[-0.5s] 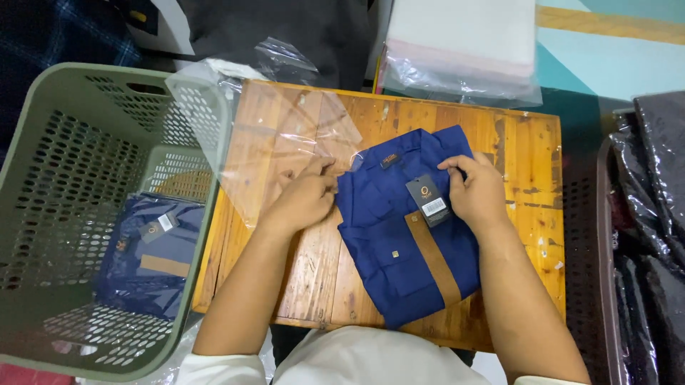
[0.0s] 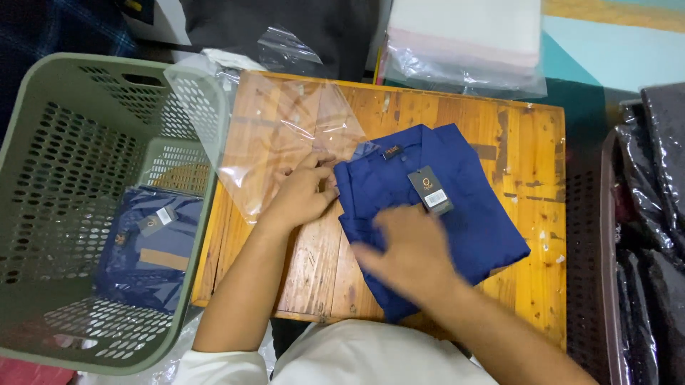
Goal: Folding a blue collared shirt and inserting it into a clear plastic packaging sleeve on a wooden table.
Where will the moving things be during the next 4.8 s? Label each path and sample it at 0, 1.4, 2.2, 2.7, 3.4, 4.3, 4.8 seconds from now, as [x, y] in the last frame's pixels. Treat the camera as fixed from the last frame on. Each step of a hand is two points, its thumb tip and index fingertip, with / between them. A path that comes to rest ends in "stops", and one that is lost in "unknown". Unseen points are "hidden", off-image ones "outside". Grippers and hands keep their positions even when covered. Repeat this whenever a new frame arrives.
clear plastic packaging sleeve: [268, 130] [266, 136] [265, 131] [270, 125] [340, 119] [371, 100] [365, 105]
left hand: [337, 195]/[335, 191] [328, 193]/[330, 188] [330, 192]/[329, 191] [334, 187]/[334, 189] [351, 201]/[369, 162] [381, 183]/[370, 184] [376, 178]/[368, 181]
right hand: [353, 248]/[376, 229] [385, 241]/[395, 212] [349, 245]/[356, 229] [340, 231]/[364, 211] [378, 203]/[377, 198] [419, 191]/[437, 170] [379, 217]/[398, 206]

